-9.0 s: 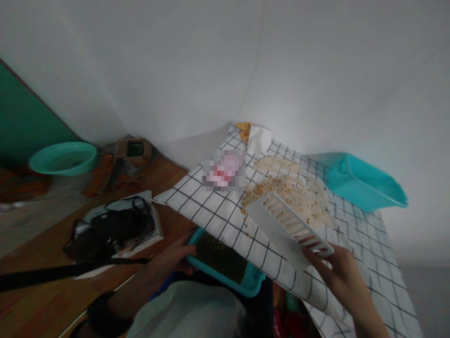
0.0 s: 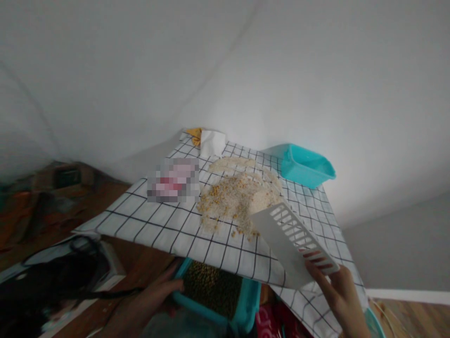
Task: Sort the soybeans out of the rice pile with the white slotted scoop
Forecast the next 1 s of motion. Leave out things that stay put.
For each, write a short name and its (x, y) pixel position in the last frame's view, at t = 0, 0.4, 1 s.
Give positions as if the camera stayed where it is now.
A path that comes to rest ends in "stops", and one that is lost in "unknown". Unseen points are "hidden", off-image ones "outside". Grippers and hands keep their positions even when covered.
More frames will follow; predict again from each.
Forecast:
white slotted scoop: (292, 242) (294, 250) (295, 262)

